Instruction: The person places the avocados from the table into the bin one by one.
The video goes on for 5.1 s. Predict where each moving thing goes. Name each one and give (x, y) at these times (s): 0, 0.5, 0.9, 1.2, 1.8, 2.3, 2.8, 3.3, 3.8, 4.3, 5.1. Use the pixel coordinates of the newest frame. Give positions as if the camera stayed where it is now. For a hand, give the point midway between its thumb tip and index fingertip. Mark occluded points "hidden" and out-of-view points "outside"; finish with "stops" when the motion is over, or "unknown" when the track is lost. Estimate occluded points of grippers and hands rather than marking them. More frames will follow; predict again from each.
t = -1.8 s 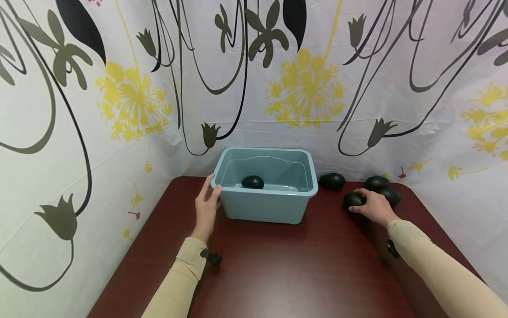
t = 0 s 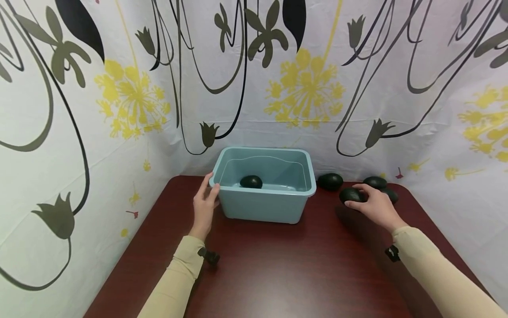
dark green avocado: (352, 196) (348, 193) (346, 190) (345, 187) (340, 181) (334, 176) (327, 171) (318, 164) (308, 158) (299, 149) (284, 141)
right hand: (355, 194) (350, 191) (348, 188) (347, 186) (343, 178) (337, 174) (330, 168) (320, 162) (310, 156) (301, 146) (284, 139)

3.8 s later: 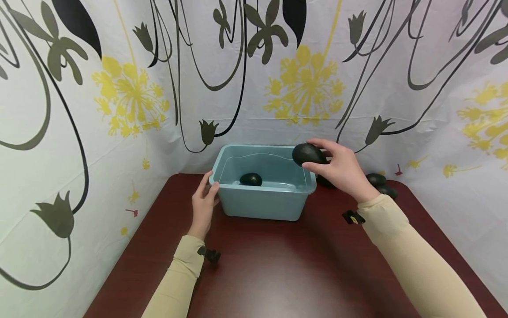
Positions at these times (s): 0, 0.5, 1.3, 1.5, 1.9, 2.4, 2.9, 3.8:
dark green avocado: (309, 155) (300, 146) (285, 138) (280, 138) (273, 139) (270, 142) (270, 144) (265, 180)
right hand: (311, 154) (301, 143) (284, 136) (280, 136) (272, 136) (270, 141) (270, 143) (273, 144)

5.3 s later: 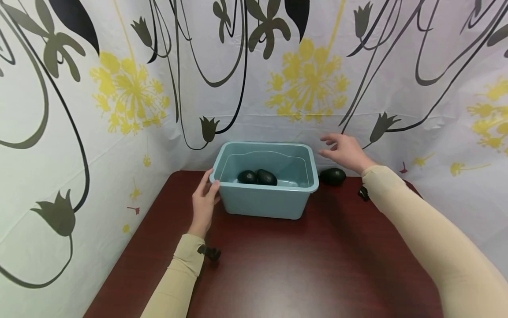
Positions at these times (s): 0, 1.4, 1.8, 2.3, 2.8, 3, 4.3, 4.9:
right hand: (325, 146) (335, 172) (336, 175) (334, 178) (333, 181) (333, 182) (337, 178) (336, 174)

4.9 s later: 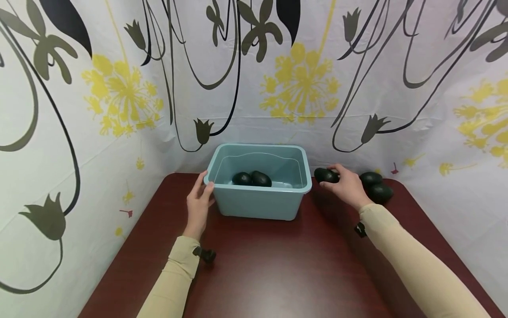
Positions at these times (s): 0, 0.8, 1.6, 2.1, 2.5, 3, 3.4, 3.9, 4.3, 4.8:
dark green avocado: (326, 176) (325, 167) (320, 159) (310, 152) (303, 148) (295, 144) (291, 143) (289, 144) (288, 146) (286, 150)
right hand: (329, 175) (329, 167) (323, 158) (314, 152) (306, 147) (297, 144) (293, 143) (291, 144) stops

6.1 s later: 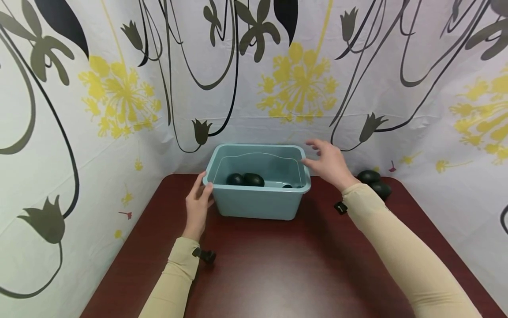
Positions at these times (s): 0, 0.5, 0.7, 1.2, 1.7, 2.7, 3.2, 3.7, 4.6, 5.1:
dark green avocado: (379, 191) (379, 191) (379, 191) (379, 191) (379, 191) (384, 193) (385, 194) (385, 198) (370, 201) (358, 189)
right hand: (308, 152) (325, 158) (333, 163) (356, 174) (374, 185) (389, 193) (389, 194) (388, 198) (374, 200) (364, 189)

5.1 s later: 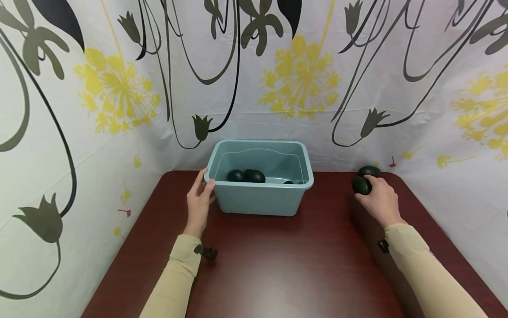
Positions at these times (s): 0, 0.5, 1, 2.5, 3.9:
dark green avocado: (362, 185) (354, 180) (351, 175) (328, 149) (294, 133)
right hand: (366, 185) (358, 179) (354, 173) (329, 147) (294, 131)

